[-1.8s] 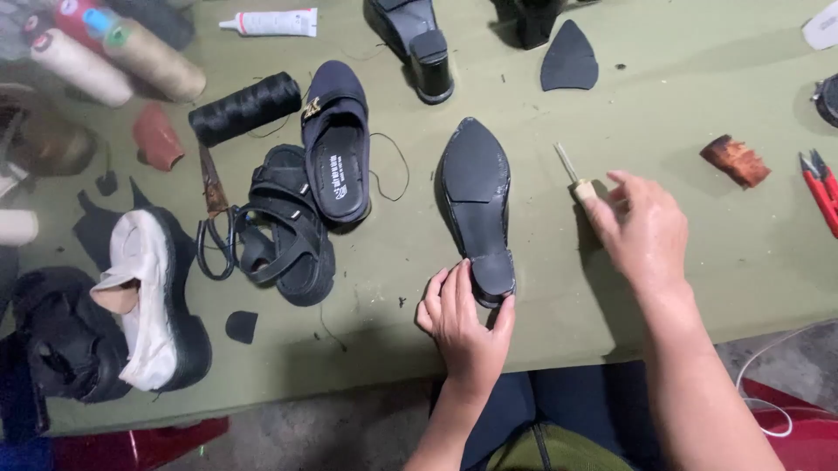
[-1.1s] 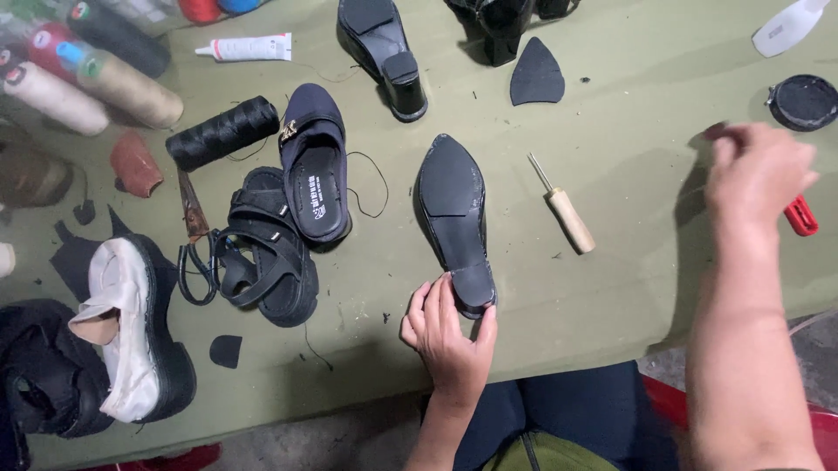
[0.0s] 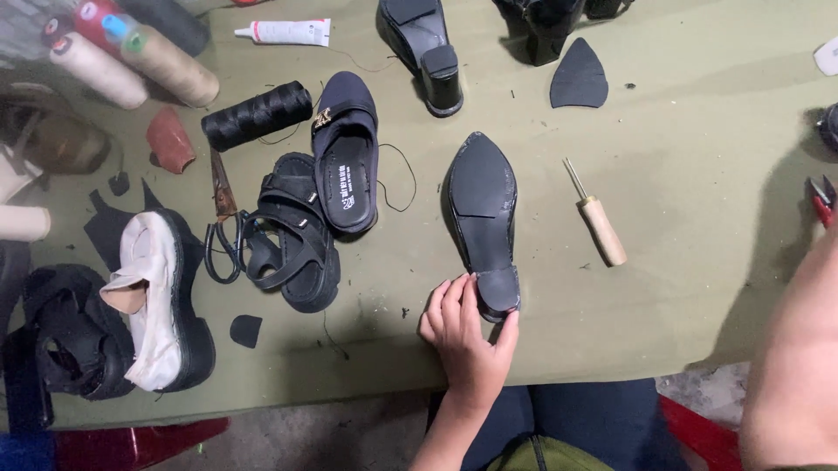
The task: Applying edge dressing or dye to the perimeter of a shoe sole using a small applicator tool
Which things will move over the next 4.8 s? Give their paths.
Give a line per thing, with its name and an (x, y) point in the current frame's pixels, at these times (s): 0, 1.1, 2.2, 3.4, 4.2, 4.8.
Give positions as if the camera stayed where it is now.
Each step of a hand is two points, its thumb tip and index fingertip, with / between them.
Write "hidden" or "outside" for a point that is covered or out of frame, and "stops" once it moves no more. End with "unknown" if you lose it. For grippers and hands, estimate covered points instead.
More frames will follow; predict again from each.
small orange-brown stained applicator pad: hidden (468, 149) (524, 182) (531, 158) (522, 197) (517, 215)
left hand: (510, 311)/(475, 281) (451, 227)/(464, 209) (465, 228)/(467, 205) (495, 214)/(487, 198) (473, 223)/(475, 201) (472, 228)/(478, 203)

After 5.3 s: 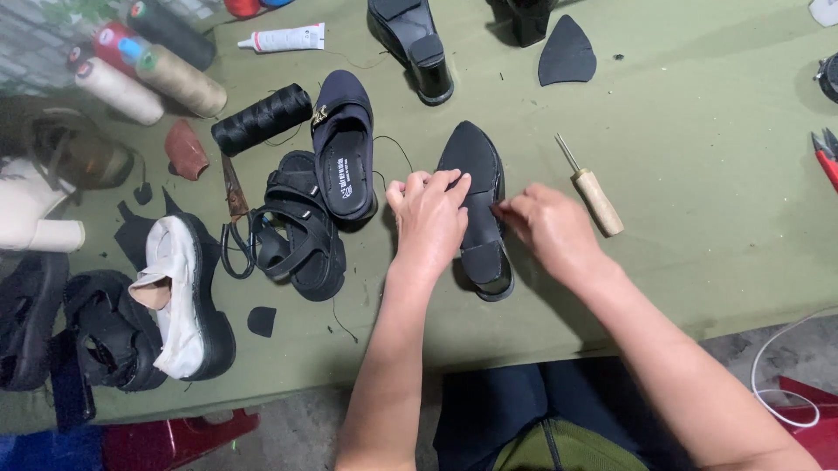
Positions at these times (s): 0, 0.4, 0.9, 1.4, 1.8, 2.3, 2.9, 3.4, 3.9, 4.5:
black pointed-toe heeled shoe with sole patch: (477, 209) (476, 209) (477, 209) (472, 212) (465, 210) (462, 210) (459, 216) (459, 226) (456, 210) (456, 226)
small orange-brown stained applicator pad: (498, 209) (498, 213) (516, 235) (499, 222) (440, 210) (472, 207) (433, 189) hidden hidden (419, 216)
left hand: (462, 209)/(467, 185) (462, 209)/(466, 184) (459, 207)/(466, 185) (452, 189)/(462, 176) (449, 285)/(434, 255) (485, 296)/(442, 263) (487, 294)/(452, 269) (483, 295)/(451, 269) (490, 297)/(453, 272) (489, 304)/(449, 281)
right hand: (508, 219)/(505, 216) (507, 223)/(512, 220) (524, 243)/(520, 238) (513, 224)/(507, 221) (447, 208)/(448, 214) (480, 207)/(470, 211) (435, 190)/(433, 184) (423, 172)/(431, 178) (438, 224)/(446, 231) (433, 226)/(421, 218)

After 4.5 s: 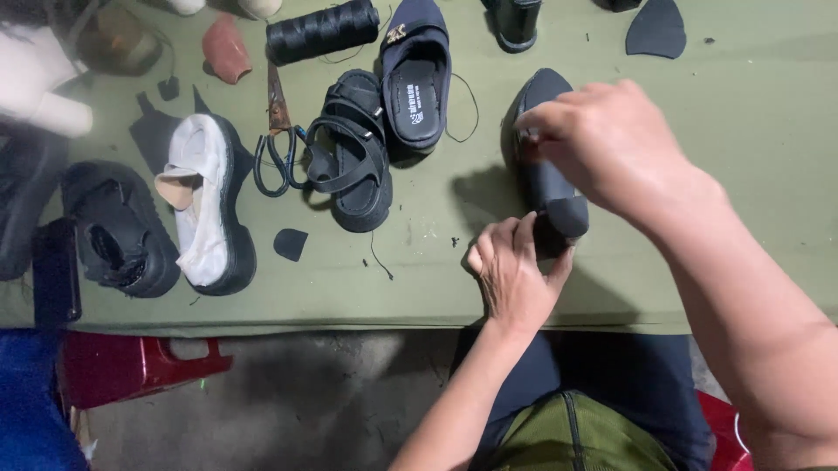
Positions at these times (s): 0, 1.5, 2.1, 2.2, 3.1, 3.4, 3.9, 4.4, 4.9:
black pointed-toe heeled shoe with sole patch: (546, 164) (565, 159) (566, 160) (566, 161) (550, 164) (548, 170) (545, 165) (555, 164) (564, 158)
small orange-brown stained applicator pad: (526, 137) (576, 262) (614, 235) (610, 219) (649, 206) (639, 120) (595, 160) (602, 117) (618, 127)
left hand: (571, 246)/(530, 217) (536, 251)/(543, 221) (548, 251)/(546, 225) (554, 253)/(548, 224) (531, 243)/(501, 215) (509, 246)/(484, 219) (510, 242)/(484, 218) (536, 244)/(506, 222) (558, 243)/(525, 226)
right hand: (539, 151)/(528, 141) (594, 274)/(588, 267) (623, 251)/(619, 240) (619, 235)/(619, 222) (658, 215)/(656, 201) (643, 132)/(644, 121) (603, 167)/(596, 157) (600, 133)/(596, 123) (622, 138)/(614, 133)

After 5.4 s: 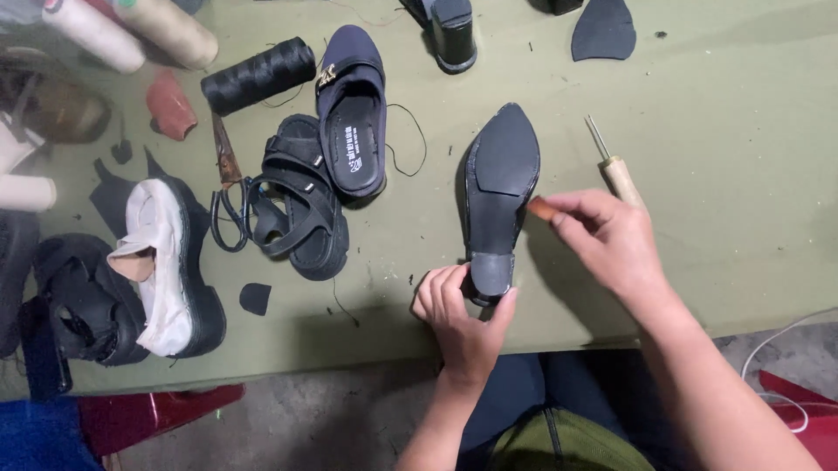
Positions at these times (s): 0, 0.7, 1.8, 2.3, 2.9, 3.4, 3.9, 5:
small orange-brown stained applicator pad: (541, 208) (521, 228) (502, 255) (487, 252) (556, 205) (526, 226) (522, 256) (506, 234)
left hand: (513, 288)/(465, 267) (514, 286)/(465, 266) (501, 298)/(475, 294) (502, 296)/(489, 289) (505, 297)/(492, 287) (506, 293)/(489, 284) (505, 295)/(489, 284) (492, 292)/(475, 286)
right hand: (551, 221)/(538, 206) (537, 229)/(527, 235) (537, 264)/(510, 251) (512, 259)/(499, 255) (569, 213)/(560, 200) (535, 239)/(526, 226) (535, 259)/(521, 255) (529, 234)/(505, 230)

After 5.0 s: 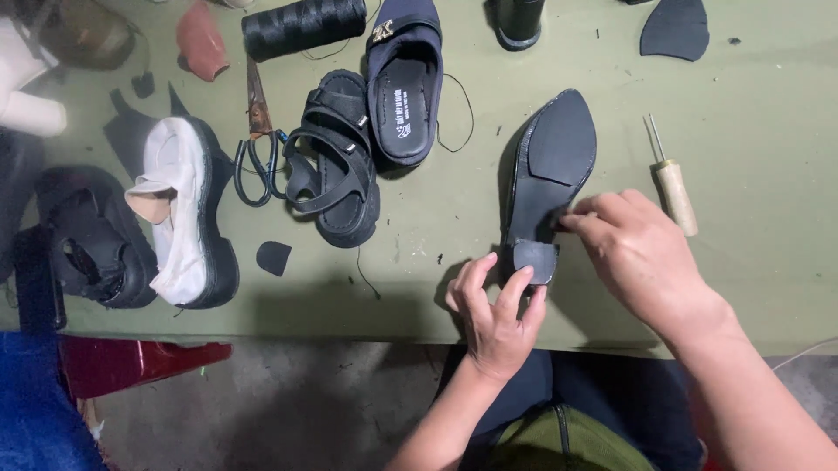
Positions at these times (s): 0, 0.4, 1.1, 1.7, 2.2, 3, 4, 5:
small orange-brown stained applicator pad: (559, 221) (528, 200) (552, 136) (544, 125) (577, 135) (575, 171) (597, 170) (609, 119)
left hand: (536, 279)/(524, 270) (533, 283)/(522, 271) (532, 281)/(530, 270) (534, 281)/(531, 268) (531, 277)/(530, 266) (535, 282)/(523, 270) (545, 282)/(516, 264) (534, 277)/(541, 278)
right hand: (584, 224)/(559, 217) (563, 211)/(527, 206) (569, 134)/(551, 136) (558, 125)/(539, 124) (594, 134)/(574, 134) (590, 176)/(583, 167) (618, 178)/(611, 167) (624, 125)/(616, 121)

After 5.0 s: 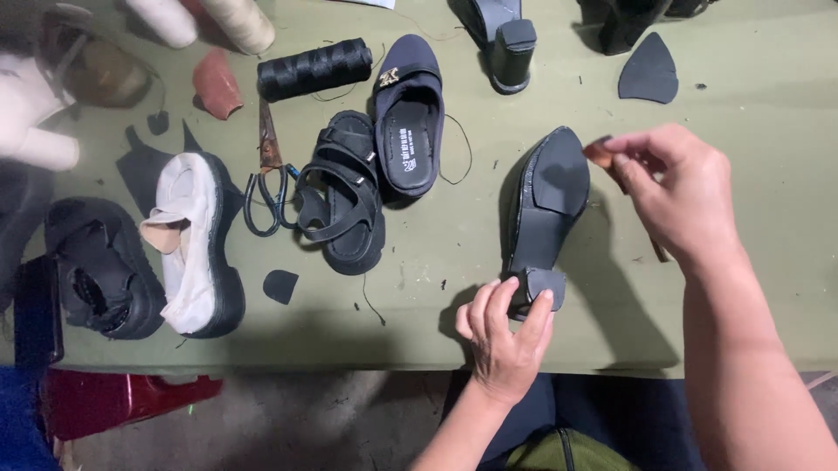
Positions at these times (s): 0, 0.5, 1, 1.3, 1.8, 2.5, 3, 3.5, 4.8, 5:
black pointed-toe heeled shoe with sole patch: (546, 217) (543, 224) (552, 213) (550, 214) (547, 217) (561, 216) (561, 220) (562, 228) stops
small orange-brown stained applicator pad: (598, 152) (523, 147) (529, 169) (534, 186) (543, 219) (577, 250) (579, 269) (565, 298) (520, 325) (516, 320)
left hand: (538, 296)/(546, 295) (554, 298)/(561, 300) (542, 305)/(558, 300) (534, 305)/(554, 295) (561, 315)/(544, 294) (549, 307)/(548, 293) (534, 304)/(543, 294) (527, 312)/(541, 296) (508, 303)/(538, 300) (505, 303)/(536, 302)
right hand: (612, 156)/(605, 153) (540, 147)/(528, 142) (522, 218)/(515, 229) (520, 228)/(505, 226) (557, 212)/(546, 205) (587, 250)/(581, 253) (591, 271)/(587, 265) (565, 303)/(560, 292) (528, 339)/(523, 333) (525, 329)/(523, 329)

